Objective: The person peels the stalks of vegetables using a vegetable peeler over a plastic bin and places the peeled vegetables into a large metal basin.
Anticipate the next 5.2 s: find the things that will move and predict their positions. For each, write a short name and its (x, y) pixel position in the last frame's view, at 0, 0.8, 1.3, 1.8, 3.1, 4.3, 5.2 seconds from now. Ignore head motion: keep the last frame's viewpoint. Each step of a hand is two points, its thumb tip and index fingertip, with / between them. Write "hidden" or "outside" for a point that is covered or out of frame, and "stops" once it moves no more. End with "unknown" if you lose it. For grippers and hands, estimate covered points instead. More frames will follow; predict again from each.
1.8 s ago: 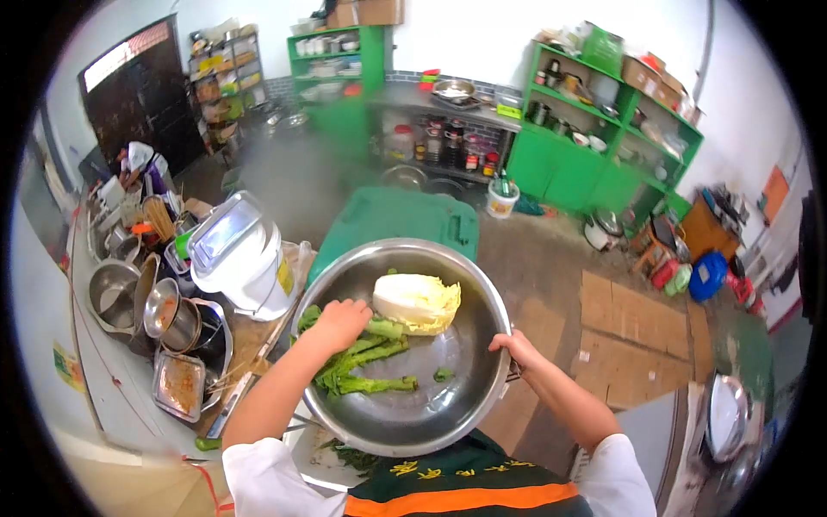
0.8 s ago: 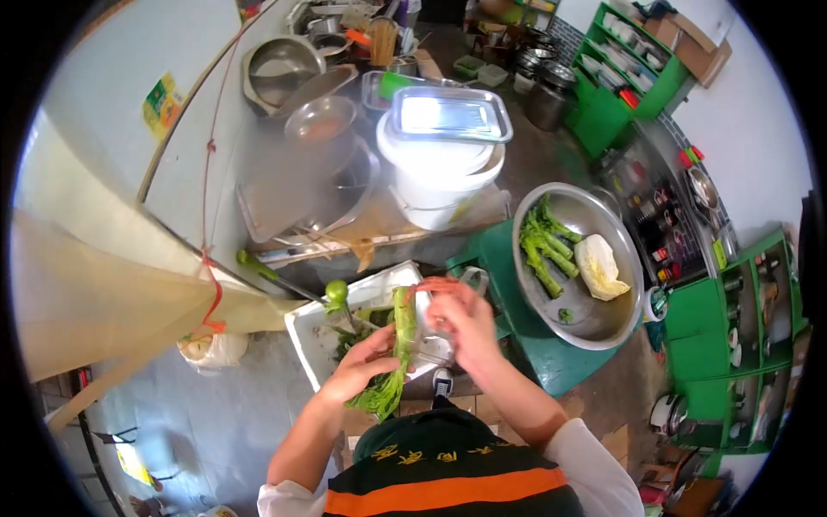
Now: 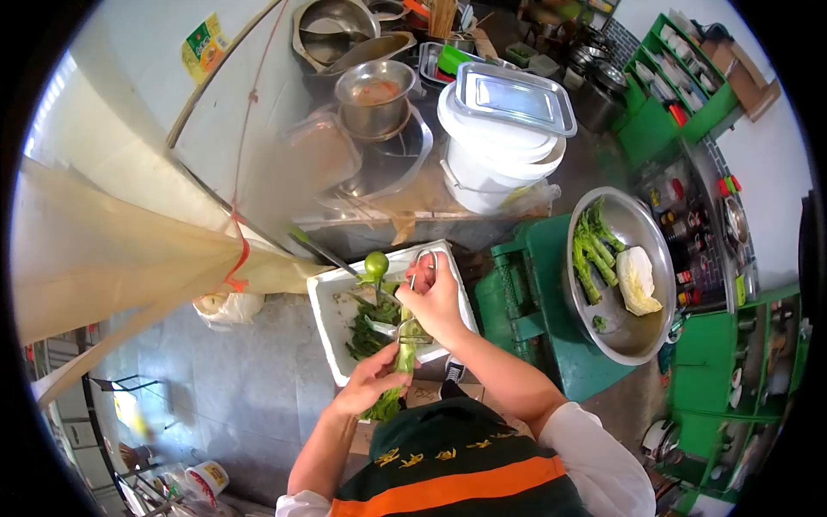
metal vegetable peeler: (417, 308) (417, 287) (414, 315) (424, 297) (446, 257) (444, 260) (411, 287)
left hand: (409, 380)/(414, 347) (405, 360)/(414, 341) (398, 351)/(406, 329) (398, 348)/(404, 328) (396, 342)/(406, 324) (390, 337)/(406, 332) (392, 339)/(389, 324)
right hand: (402, 289)/(421, 273) (409, 265)/(424, 255) (401, 293)/(420, 278) (409, 283)/(428, 272) (430, 249)/(448, 246) (432, 246)/(450, 241) (402, 272)/(421, 254)

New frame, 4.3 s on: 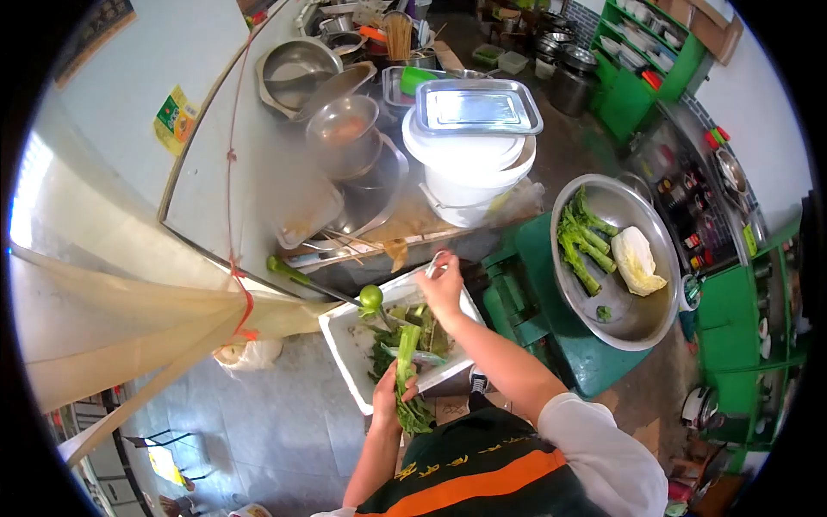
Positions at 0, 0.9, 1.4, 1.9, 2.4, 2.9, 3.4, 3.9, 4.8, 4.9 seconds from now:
metal vegetable peeler: (433, 282) (402, 314) (430, 289) (421, 281) (403, 309) (401, 335) (416, 312) (435, 284) (419, 300) (405, 327)
left hand: (392, 364)/(407, 356) (395, 364)/(391, 351) (388, 366)/(399, 355) (390, 365)/(405, 357) (394, 364)/(402, 353) (394, 363)/(409, 364) (393, 362)/(403, 352) (391, 363)/(407, 358) stops
right hand: (419, 271)/(436, 263) (391, 302)/(407, 281) (418, 284)/(434, 274) (409, 269)/(430, 263) (391, 294)/(408, 278) (390, 323)/(406, 308) (402, 304)/(416, 291) (419, 274)/(430, 272) (407, 292)/(422, 284) (392, 325)/(406, 306)

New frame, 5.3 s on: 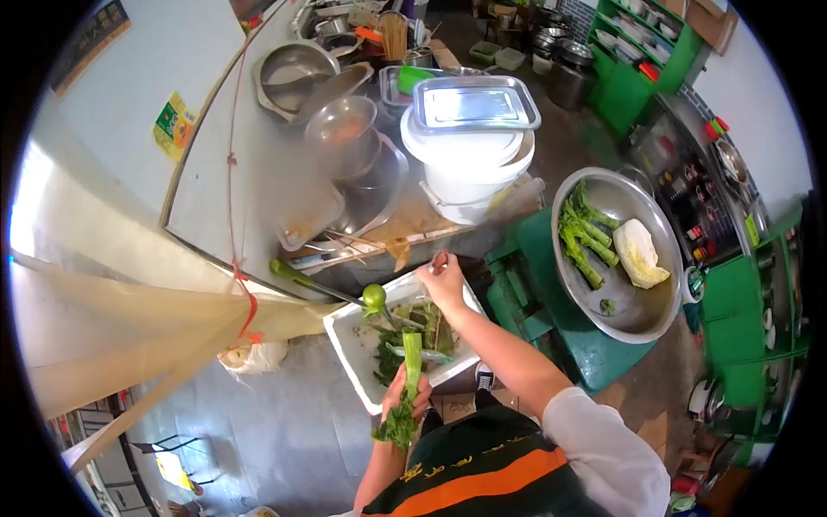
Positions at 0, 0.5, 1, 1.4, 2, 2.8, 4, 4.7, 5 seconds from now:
metal vegetable peeler: (433, 280) (424, 310) (414, 313) (410, 314) (423, 287) (441, 270) (425, 266) (434, 286) (422, 318)
leafy celtuce stalk: (408, 385) (414, 380) (424, 386) (418, 381) (412, 381) (418, 383) (413, 380) (415, 369) (421, 361)
left hand: (404, 372)/(413, 363) (416, 374)/(422, 353) (434, 394)/(441, 371) (423, 379)/(430, 356) (411, 384)/(420, 359) (413, 382)/(426, 362) (402, 381)/(416, 352) (420, 379)/(419, 354) (426, 373)/(425, 358)
right hand: (421, 269)/(436, 264) (413, 299)/(428, 289) (403, 301)/(420, 287) (399, 310)/(409, 293) (411, 284)/(423, 276) (423, 267)/(438, 261) (413, 261)/(429, 254) (422, 273)/(439, 265) (403, 303)/(419, 290)

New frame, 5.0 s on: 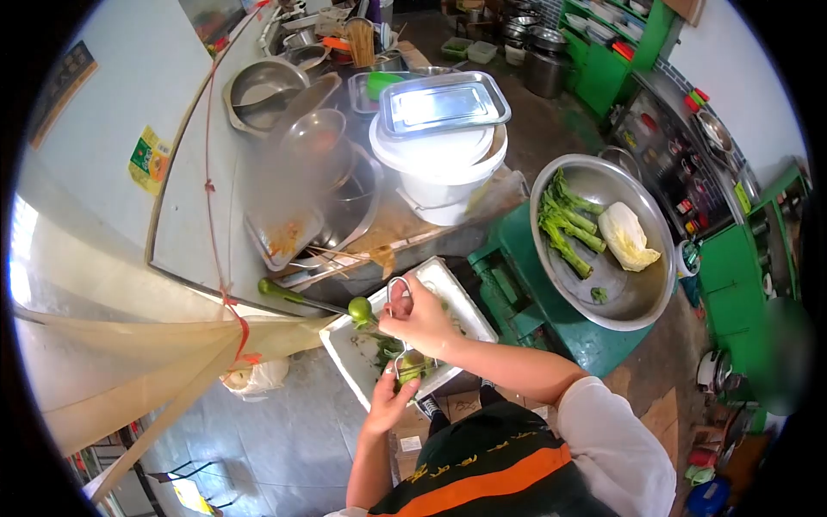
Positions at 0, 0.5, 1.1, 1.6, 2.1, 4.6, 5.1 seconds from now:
metal vegetable peeler: (403, 330) (407, 332) (404, 332) (409, 313) (409, 318) hidden (437, 309)
leafy celtuce stalk: (411, 370) (412, 375) (408, 370) (407, 374) (419, 390) (591, 276) (591, 276)
leafy celtuce stalk: (570, 255) (570, 255) (570, 255) (570, 255) (570, 255) hidden (417, 372)
left hand: (417, 381)/(414, 366) (417, 387)/(414, 371) (416, 380)/(410, 363) (416, 385)/(411, 368) (388, 378)/(422, 379) unknown
right hand: (382, 316)/(398, 301) (380, 318)/(395, 302) (380, 322)/(395, 305) (392, 301)/(407, 289) (388, 304)/(404, 294) unknown

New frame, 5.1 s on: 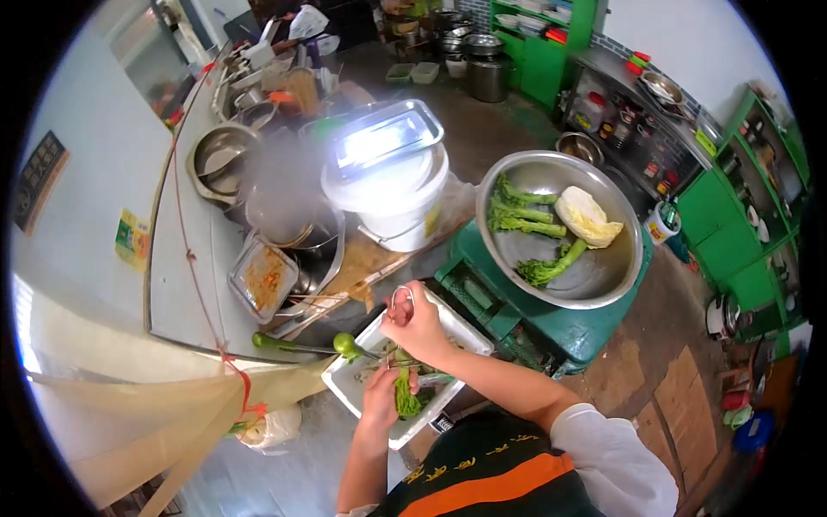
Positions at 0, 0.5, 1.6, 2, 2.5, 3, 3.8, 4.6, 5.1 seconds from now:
metal vegetable peeler: (401, 328) (394, 293) (398, 293) (387, 340) (390, 351) (400, 330) (390, 348) (395, 309) (367, 349)
leafy celtuce stalk: (404, 390) (397, 387) (395, 387) (391, 391) (394, 399) (392, 388) (398, 389) (387, 396) (384, 414)
left hand: (397, 370)/(408, 361) (391, 392)/(394, 373) (386, 391)/(389, 373) (383, 390)/(390, 372) (384, 387)/(390, 372) (384, 389)/(392, 382) (401, 393)/(389, 374) (383, 400)/(386, 383) (376, 418)/(381, 402)
right hand: (384, 313)/(401, 301) (379, 291)/(395, 284) (385, 292)/(401, 285) (374, 331)/(388, 317) (373, 338)/(389, 325) (386, 320)/(401, 312) (375, 330)/(390, 317) (379, 313)/(391, 300) (354, 343)/(362, 330)

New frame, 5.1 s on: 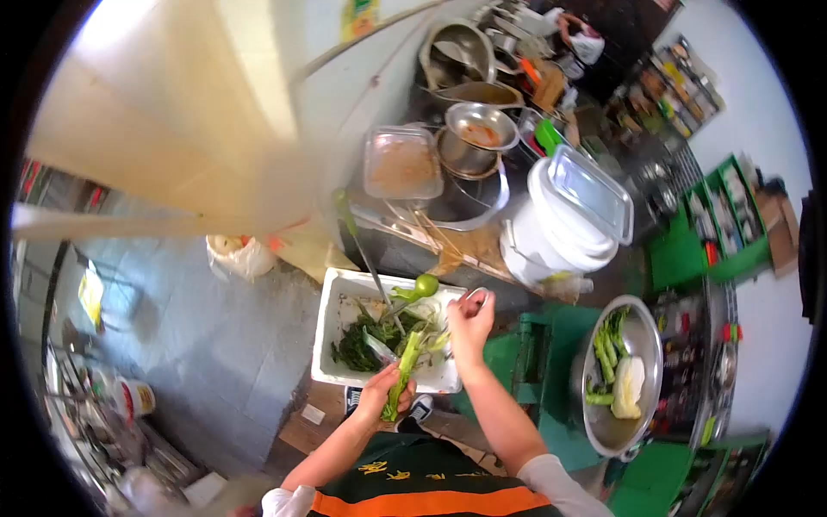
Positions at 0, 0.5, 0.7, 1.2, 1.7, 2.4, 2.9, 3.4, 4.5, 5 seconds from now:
metal vegetable peeler: (459, 317) (429, 319) (399, 334) (408, 334) (422, 325) (417, 341) (417, 340) (439, 319) (444, 314) (417, 335)
leafy celtuce stalk: (403, 372) (385, 376) (383, 382) (385, 385) (402, 382) (399, 390) (398, 389) (399, 384) (401, 382) (393, 385)
left hand: (397, 371)/(410, 361) (377, 376)/(391, 361) (378, 373)/(393, 363) (379, 376)/(394, 361) (391, 381)/(406, 366) (405, 389)/(415, 385) (397, 384)/(410, 377) (394, 377)/(409, 370) (398, 386)/(409, 371) (394, 386)/(405, 369)
right hand: (454, 301)/(472, 300) (421, 299)/(440, 295) (392, 314)/(409, 307) (402, 312)/(419, 307) (416, 305)/(422, 303) (408, 317)/(425, 313) (412, 319)/(427, 315) (431, 305)/(447, 306) (437, 302)/(455, 298) (413, 314)/(430, 313)

